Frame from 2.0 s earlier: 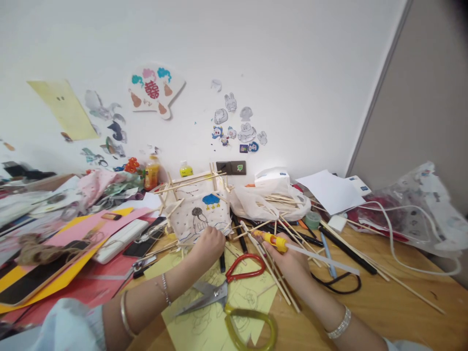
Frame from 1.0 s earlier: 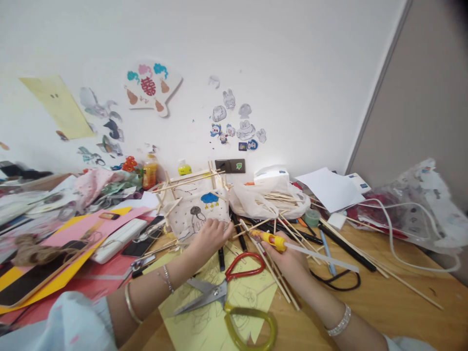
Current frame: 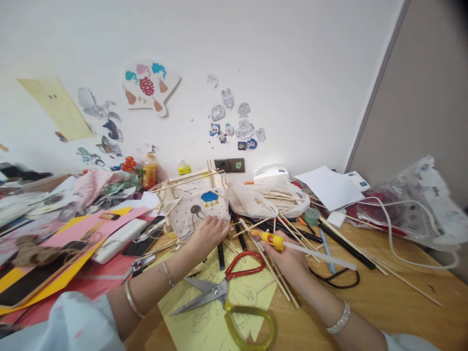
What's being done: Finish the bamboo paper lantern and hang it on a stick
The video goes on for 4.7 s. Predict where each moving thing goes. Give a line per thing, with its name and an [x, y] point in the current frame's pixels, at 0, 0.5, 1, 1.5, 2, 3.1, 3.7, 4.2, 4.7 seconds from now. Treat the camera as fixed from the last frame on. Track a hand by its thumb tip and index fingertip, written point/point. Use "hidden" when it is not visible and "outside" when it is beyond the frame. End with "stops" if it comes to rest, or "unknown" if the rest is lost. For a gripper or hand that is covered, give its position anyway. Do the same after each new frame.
yellow hot glue gun: [271, 239] [270, 240] [271, 240] [271, 240] [271, 240] [276, 236] [284, 227] [271, 237] [246, 239]
left hand: [216, 230]/[228, 222] [221, 235]/[231, 225] [222, 233]/[230, 224] [219, 235]/[230, 226] [225, 235]/[230, 223] [227, 221]/[231, 217] [225, 226]/[229, 221] [214, 236]/[213, 241] [218, 233]/[216, 238]
right hand: [263, 240]/[271, 248] [262, 241]/[270, 248] [261, 240]/[270, 248] [262, 241]/[270, 248] [263, 241]/[271, 247] [265, 236]/[273, 241] [274, 226]/[278, 231] [262, 240]/[265, 242] [241, 244]/[243, 245]

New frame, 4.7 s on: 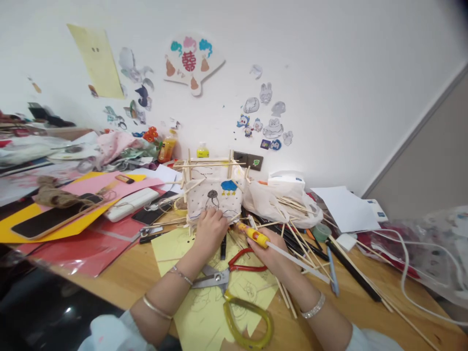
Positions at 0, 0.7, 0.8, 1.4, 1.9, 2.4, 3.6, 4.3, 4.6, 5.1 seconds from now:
yellow hot glue gun: [256, 236] [242, 240] stops

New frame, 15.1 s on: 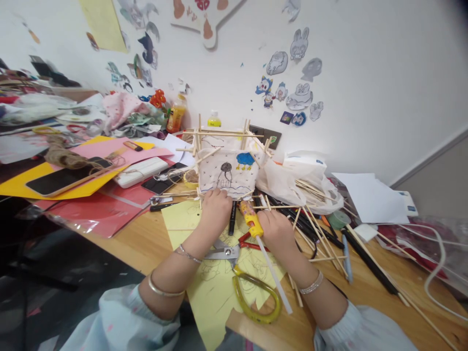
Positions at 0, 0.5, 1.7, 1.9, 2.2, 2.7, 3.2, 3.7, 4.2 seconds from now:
yellow hot glue gun: [252, 223] [253, 223] [285, 206] [289, 204] [286, 205] [289, 207] [287, 210] stops
bamboo paper lantern with drawings: [228, 166] [228, 165] [223, 167] [218, 166] stops
left hand: [227, 202]/[228, 206] [227, 203]/[228, 207] [243, 197]/[244, 201] [242, 198]/[239, 203] [229, 196]/[224, 202] [221, 200]/[216, 210] [231, 198]/[235, 202] [235, 200]/[236, 203] [234, 200]/[233, 206]
right hand: [259, 216]/[260, 223] [260, 217]/[260, 223] [284, 205]/[285, 205] [294, 204]/[292, 205] [292, 205]/[290, 206] [292, 206]/[292, 205] [287, 208]/[288, 207] [290, 208]/[288, 209] [289, 208]/[285, 212]

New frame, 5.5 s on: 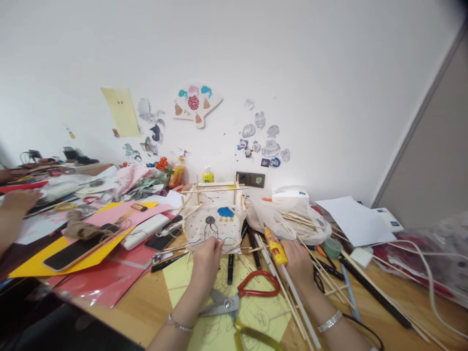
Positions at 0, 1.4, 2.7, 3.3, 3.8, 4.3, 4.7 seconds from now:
yellow hot glue gun: [276, 250] [273, 254] [274, 254] [285, 255] [302, 286] [286, 292] [286, 292]
left hand: [221, 241]/[219, 251] [230, 244]/[240, 237] unknown
right hand: [277, 248]/[278, 249] [277, 249]/[275, 252] [275, 248]/[273, 253] [286, 252]/[286, 252] [317, 283]/[305, 274] [268, 236]/[266, 222] [244, 204]/[244, 209]

